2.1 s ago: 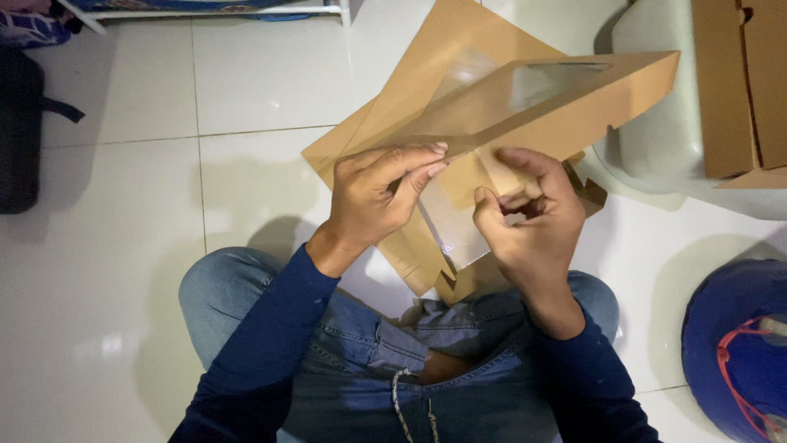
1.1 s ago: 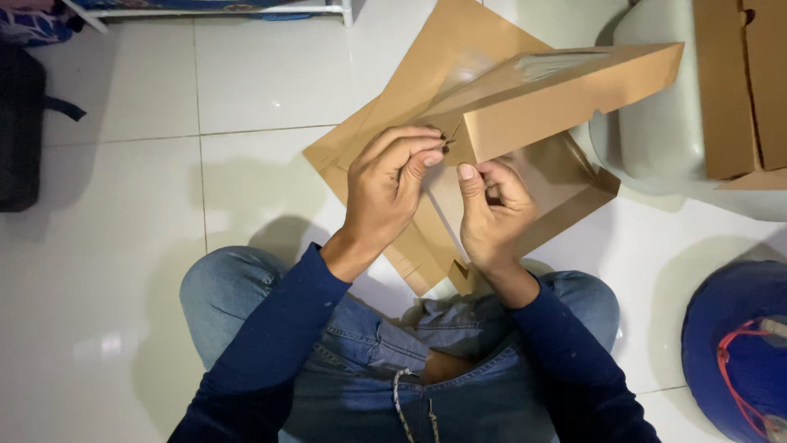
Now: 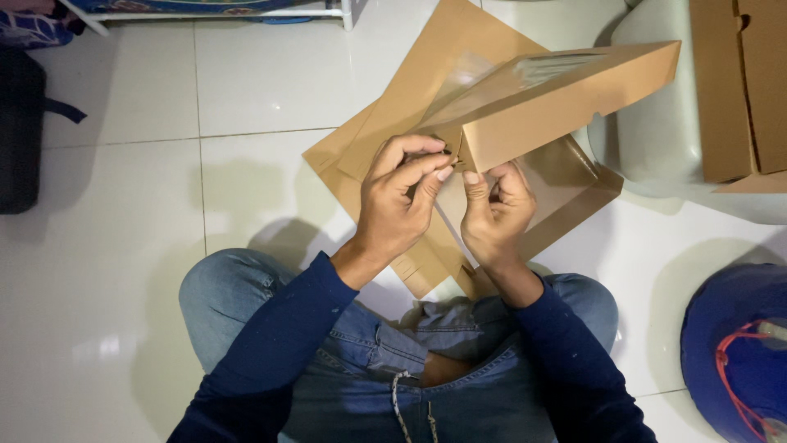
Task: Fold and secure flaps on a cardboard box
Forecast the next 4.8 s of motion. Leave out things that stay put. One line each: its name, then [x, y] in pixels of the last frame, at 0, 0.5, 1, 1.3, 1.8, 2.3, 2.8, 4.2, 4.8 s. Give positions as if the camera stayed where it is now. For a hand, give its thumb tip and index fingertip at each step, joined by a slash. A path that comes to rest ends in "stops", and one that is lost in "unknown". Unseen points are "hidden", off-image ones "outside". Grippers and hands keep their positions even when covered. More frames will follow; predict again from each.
left hand: [447, 167]/[452, 159] [443, 167]/[449, 160] [441, 162]/[447, 158] [439, 162]/[447, 158] [444, 171]/[451, 169] [443, 172]/[449, 167] [441, 176]/[443, 173] [457, 186]/[477, 160] [461, 188]/[479, 159]
right hand: [473, 173]/[475, 177] [469, 174]/[472, 184] [467, 177]/[464, 180] [467, 172]/[464, 163] [462, 175]/[457, 160] [468, 181]/[465, 171] [467, 186]/[464, 174] [465, 173]/[463, 158] [466, 177]/[469, 147]

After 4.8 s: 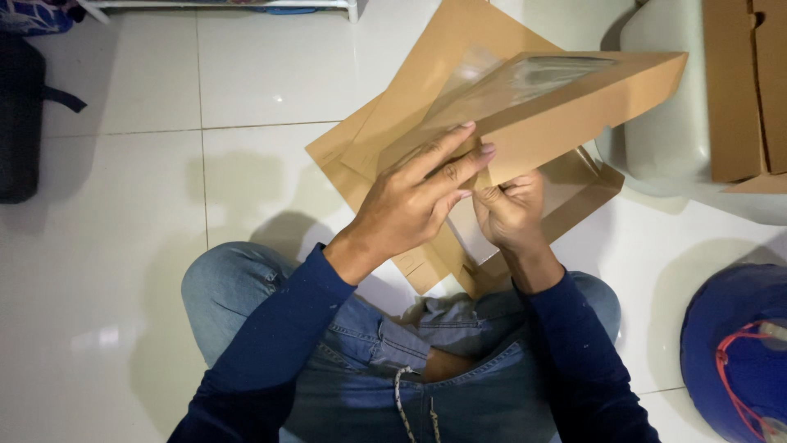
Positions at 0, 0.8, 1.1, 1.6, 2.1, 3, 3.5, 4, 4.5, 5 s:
brown cardboard box with clear window: [526, 148] [525, 151] [520, 139] [517, 141] [517, 135] [496, 133] [430, 114] [433, 115] [421, 119] [465, 132]
left hand: [470, 184]/[491, 155] [474, 191]/[480, 135] [464, 178]/[464, 124] [473, 183]/[488, 157] [472, 185]/[462, 152] [445, 157]/[431, 110] [307, 85]/[278, 26] [279, 83]/[257, 25] [280, 73]/[239, 27] [356, 186]/[425, 144]
right hand: [475, 173]/[478, 143] [469, 177]/[478, 135] [471, 196]/[463, 174] [467, 181]/[477, 186] [458, 186]/[489, 147] [569, 157]/[564, 116] [555, 157]/[593, 144] [566, 174]/[614, 157] [586, 142]/[622, 132] [668, 151]/[710, 121]

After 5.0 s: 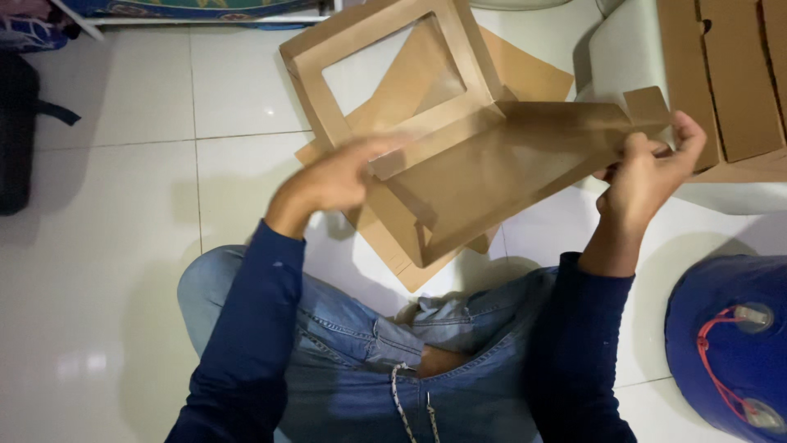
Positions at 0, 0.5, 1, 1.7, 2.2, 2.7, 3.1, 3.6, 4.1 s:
brown cardboard box with clear window: [449, 135] [468, 125] [463, 115] [440, 141] [443, 124] [442, 124] [434, 124] stops
left hand: [348, 187]/[412, 146] [473, 217]/[437, 214] [484, 130]/[490, 154] [434, 109]/[428, 141] [474, 153]/[475, 166] [461, 150]/[465, 145] [471, 160]/[467, 159] [469, 160]/[467, 167] [462, 156]/[468, 162]
right hand: [634, 146]/[669, 118] [649, 120]/[654, 94] [472, 171]/[555, 98] [490, 185]/[486, 139] [515, 161]/[530, 147] [518, 179]/[522, 178] [507, 179]/[512, 179] [501, 175]/[505, 171] [507, 172]/[509, 175]

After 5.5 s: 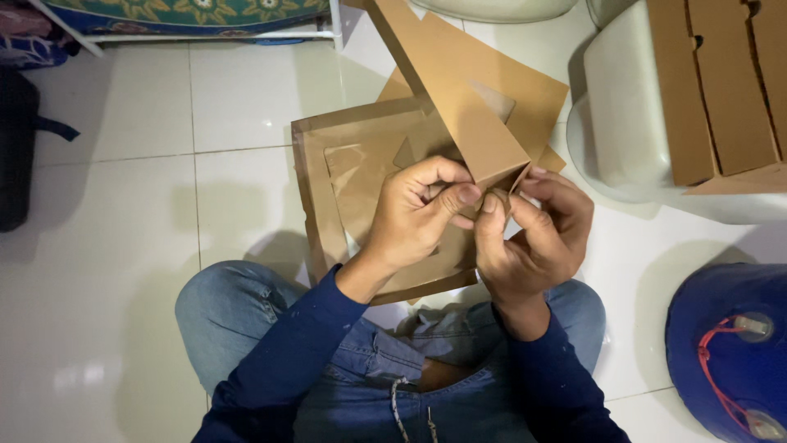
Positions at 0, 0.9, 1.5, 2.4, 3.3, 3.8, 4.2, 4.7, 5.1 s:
brown cardboard box with clear window: [430, 148] [430, 145] [428, 150] [417, 152] [418, 149] [414, 148] [409, 152] stops
left hand: [475, 187]/[476, 185] [466, 175]/[469, 173] [477, 200]/[474, 197] [470, 190]/[479, 174] [471, 189]/[484, 170] [469, 201]/[477, 180] [472, 198]/[480, 175] [461, 181]/[469, 159] [463, 187]/[466, 155]
right hand: [496, 190]/[501, 196] [483, 194]/[500, 195] [491, 206]/[503, 218] [469, 198]/[482, 203] [482, 200]/[487, 207] [476, 200]/[480, 207] [460, 216]/[477, 200] [457, 209]/[473, 192] [455, 203]/[485, 179]

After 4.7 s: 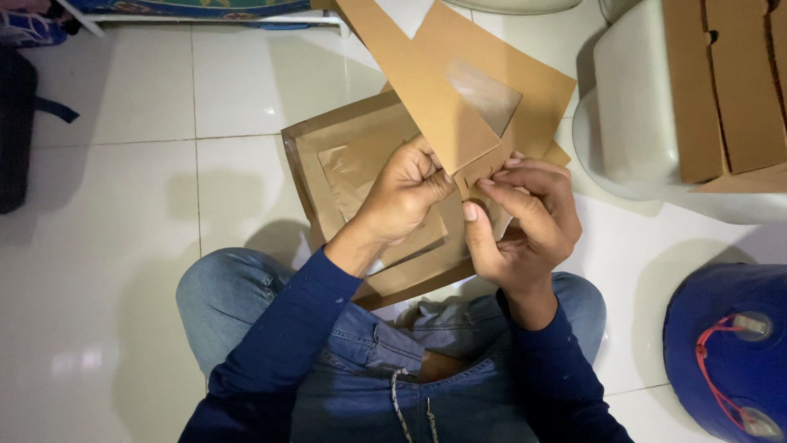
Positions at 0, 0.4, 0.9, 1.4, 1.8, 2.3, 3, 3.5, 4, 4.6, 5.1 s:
brown cardboard box with clear window: [416, 138] [416, 137] [419, 139] [418, 140] [416, 141] [422, 145] [386, 170] [396, 165] [392, 167] [395, 167] [422, 158]
left hand: [469, 171]/[478, 148] [470, 177]/[474, 145] [444, 149]/[472, 174] [452, 155]/[460, 178] [461, 159]/[462, 177] [474, 175]/[472, 187] [466, 159]/[472, 162] [444, 148]/[446, 146] [413, 119]/[419, 129] [407, 112]/[414, 114] [309, 66]/[293, 43]
right hand: [465, 199]/[483, 182] [463, 193]/[494, 169] [472, 182]/[521, 143] [462, 192]/[507, 150] [464, 190]/[511, 149] [449, 197]/[502, 149] [516, 198]/[549, 150] [484, 183]/[505, 144] [489, 188]/[503, 145] [512, 198]/[514, 145] [595, 140]/[588, 129]

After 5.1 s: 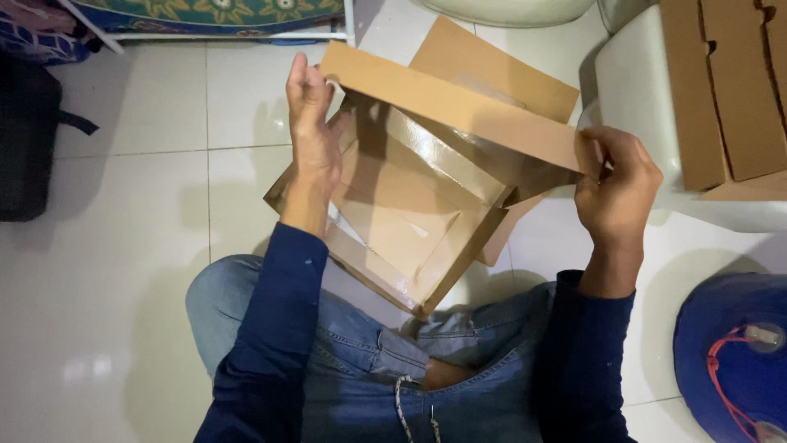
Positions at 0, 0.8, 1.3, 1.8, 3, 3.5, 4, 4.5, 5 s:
brown cardboard box with clear window: [424, 166] [449, 154] [432, 185] [438, 202] [380, 134] [445, 129] [484, 172] [502, 169] [494, 158]
left hand: [316, 80]/[301, 58] [338, 79]/[313, 42] [417, 155]/[401, 101] [452, 162]/[475, 150] [280, 103]/[262, 53] [322, 126]/[303, 59] [447, 152]/[468, 113] [474, 175]/[508, 158] [465, 174]/[462, 128]
right hand: [593, 148]/[586, 138] [668, 142]/[663, 146] [551, 177]/[569, 135] [483, 248]/[518, 180] [485, 216]/[504, 195] [539, 189]/[538, 187] [484, 196]/[490, 193] [539, 190]/[553, 215] [474, 178]/[478, 190]

